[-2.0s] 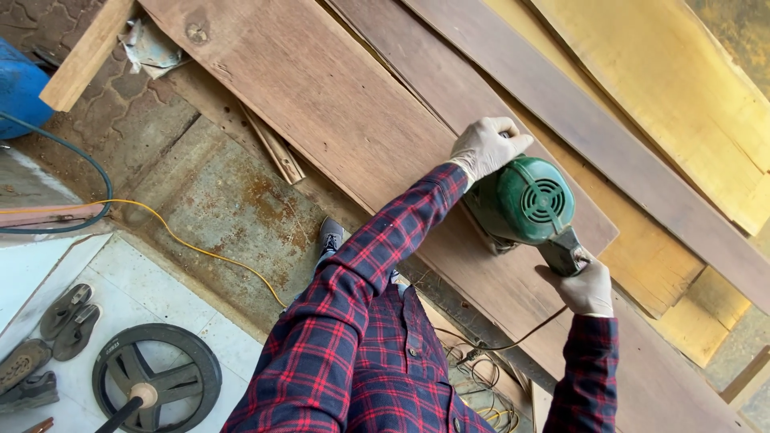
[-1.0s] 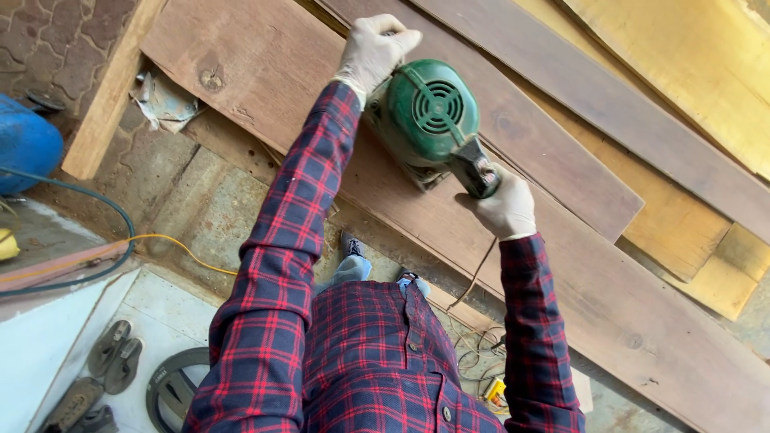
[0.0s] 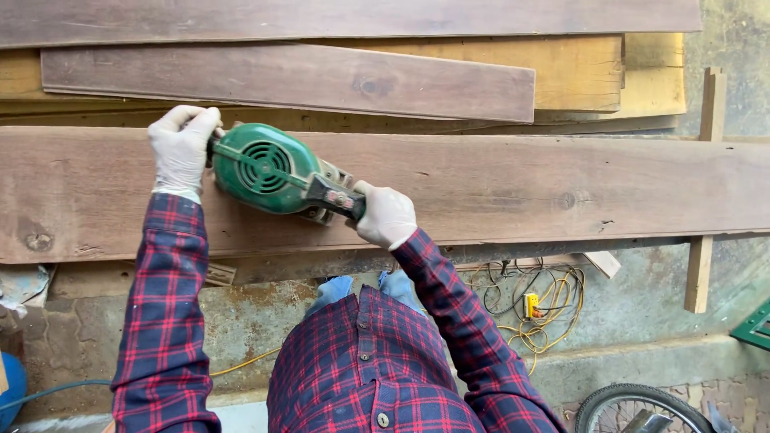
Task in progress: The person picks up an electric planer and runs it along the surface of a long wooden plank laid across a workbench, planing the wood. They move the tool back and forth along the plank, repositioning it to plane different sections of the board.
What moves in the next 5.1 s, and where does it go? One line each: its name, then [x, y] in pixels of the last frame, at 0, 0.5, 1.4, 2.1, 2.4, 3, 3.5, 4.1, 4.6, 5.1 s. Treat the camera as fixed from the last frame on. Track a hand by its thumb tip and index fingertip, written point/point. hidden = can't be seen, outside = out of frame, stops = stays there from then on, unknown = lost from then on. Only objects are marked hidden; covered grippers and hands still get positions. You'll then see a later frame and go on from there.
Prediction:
green electric planer/sander: [277, 174] [404, 172] [573, 200] [628, 214] [614, 202] [529, 183] [438, 188] [377, 210] [448, 215] [556, 208]
left hand: [214, 111]/[216, 117] [373, 114]/[372, 119] [592, 135]/[576, 139] [675, 150]/[656, 150] [654, 138]/[636, 138] [540, 115]/[526, 119] [425, 119]/[415, 125] [349, 144]/[347, 148] [431, 154]/[426, 161] [562, 153]/[550, 158]
right hand: [347, 222]/[356, 197] [453, 221]/[467, 202] [577, 260]/[594, 247] [601, 271]/[616, 266] [593, 263]/[606, 259] [536, 246]/[554, 232] [463, 250]/[479, 230] [418, 265]/[433, 246] [484, 264]/[501, 252] [574, 261]/[592, 244]

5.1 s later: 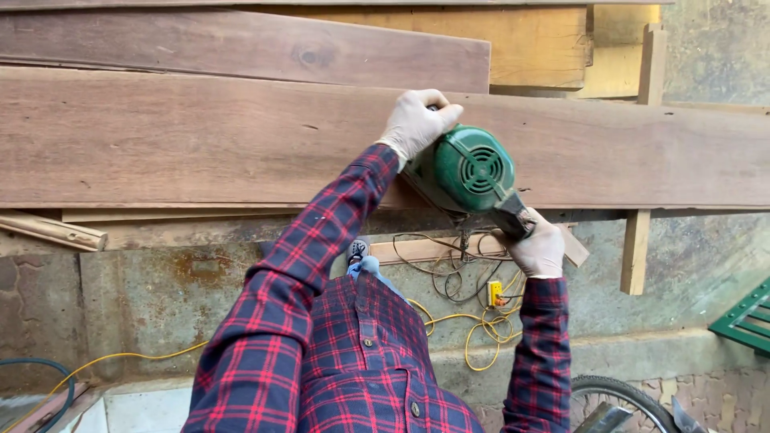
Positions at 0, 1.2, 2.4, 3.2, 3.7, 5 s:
green electric planer/sander: [467, 173] [454, 159] [307, 161] [182, 113] [100, 102] [162, 70]
left hand: [458, 109]/[451, 117] [401, 105]/[400, 116] [232, 114]/[238, 124] [85, 57]/[99, 77] outside/[9, 68] outside/[69, 13]
right hand: [494, 232]/[513, 215] [500, 198]/[513, 170] [372, 200]/[384, 166] [258, 145]/[264, 108] [183, 133]/[184, 92] [240, 127]/[255, 97]

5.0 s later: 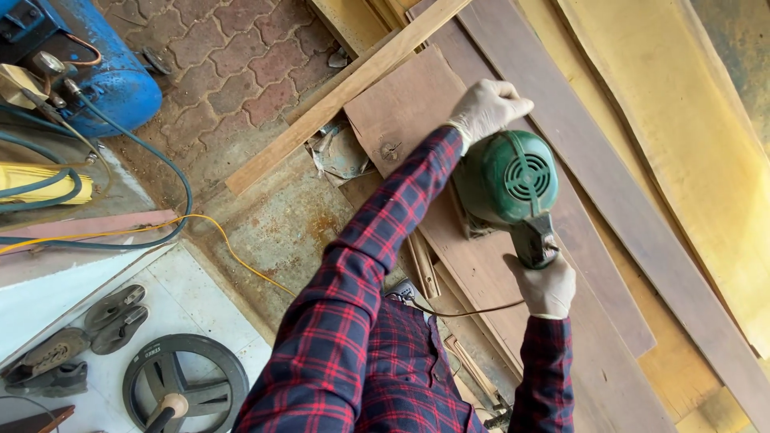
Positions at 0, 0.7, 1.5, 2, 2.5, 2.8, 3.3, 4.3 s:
green electric planer/sander: [511, 188] [560, 225] [478, 131] [430, 122] [381, 127] [372, 142] [431, 137] [413, 133]
left hand: [529, 103]/[515, 116] [590, 155]/[577, 160] [486, 51]/[473, 62] [426, 38]/[417, 50] [368, 44]/[362, 56] [355, 64]/[349, 75] [426, 53]/[417, 64] [410, 49]/[404, 58]
right hand: [505, 259]/[530, 251] [544, 289]/[563, 279] [481, 208]/[507, 198] [448, 197]/[470, 184] [410, 198]/[432, 179] [404, 211]/[425, 197] [445, 212]/[469, 194] [428, 210]/[452, 190]

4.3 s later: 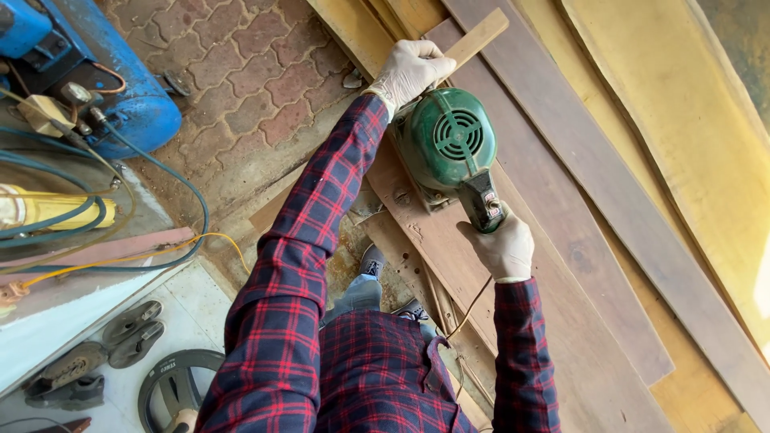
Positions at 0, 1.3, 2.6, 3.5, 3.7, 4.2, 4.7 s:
green electric planer/sander: [449, 147] [517, 216] [618, 419] [614, 423] [604, 394] [566, 311] [535, 238]
left hand: [451, 63]/[443, 71] [550, 142]/[536, 149] [665, 376]/[651, 370] [656, 385]/[640, 377] [645, 353]/[629, 346] [601, 256]/[587, 255] [561, 168]/[545, 172]
right hand: [459, 225]/[484, 205] [503, 293]/[529, 281] outside outside outside [551, 375]/[570, 365] [528, 306]/[547, 294]

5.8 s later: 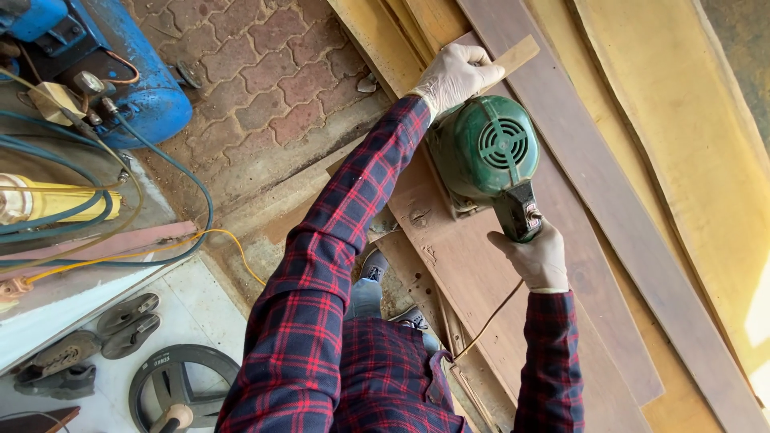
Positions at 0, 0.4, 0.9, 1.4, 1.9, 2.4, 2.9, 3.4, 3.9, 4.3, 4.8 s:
green electric planer/sander: [490, 156] [447, 168] [417, 187] [447, 198] [492, 229] [545, 332] outside outside [557, 407] [542, 364] [525, 294]
left hand: [501, 69]/[489, 82] [450, 83]/[440, 94] [414, 107]/[407, 117] [454, 117]/[445, 125] [508, 154]/[497, 160] [567, 269]/[551, 271] [605, 397]/[591, 393] [597, 412]/[584, 406] [571, 353]/[558, 351] [558, 308]/[545, 305] [535, 230]/[523, 232]
right hand: [492, 237]/[509, 228] [458, 247]/[477, 228] [437, 263]/[456, 244] [455, 271]/[476, 252] [494, 303]/[517, 284] [536, 395]/[559, 376] outside outside outside [537, 423]/[555, 403] [529, 360]/[546, 337]

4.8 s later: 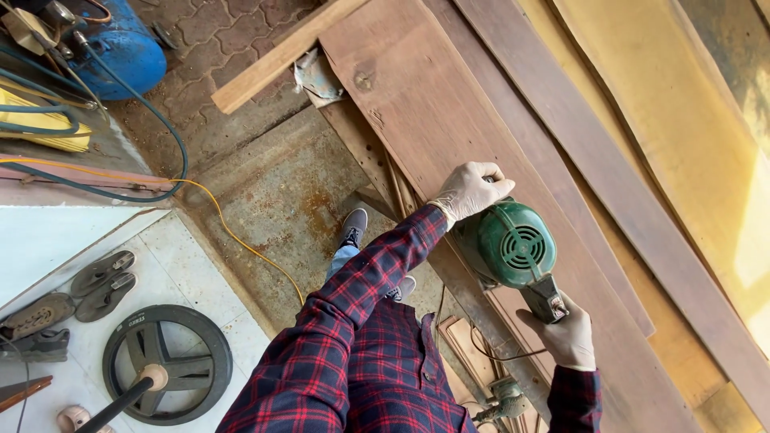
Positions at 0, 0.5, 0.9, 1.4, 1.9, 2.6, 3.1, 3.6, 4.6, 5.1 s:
green electric planer/sander: [510, 250] [475, 189] [436, 128] [407, 97] [464, 137] [546, 212] [591, 282] [580, 273] [488, 111] [447, 56]
left hand: [511, 184]/[501, 189] [471, 115]/[463, 125] [425, 48]/[418, 63] [394, 11]/[386, 27] [463, 55]/[452, 68] [570, 137]/[559, 141] [623, 221]/[611, 221] [613, 212]/[601, 213] [497, 29]/[488, 41] outside
right hand: [521, 315]/[535, 293] [491, 253]/[506, 231] [454, 199]/[469, 181] [430, 173]/[445, 152] [477, 211]/[492, 201] [536, 281]/[550, 279] [577, 343]/[589, 340] [568, 335]/[582, 325] [494, 189]/[509, 177] [463, 137]/[478, 122]

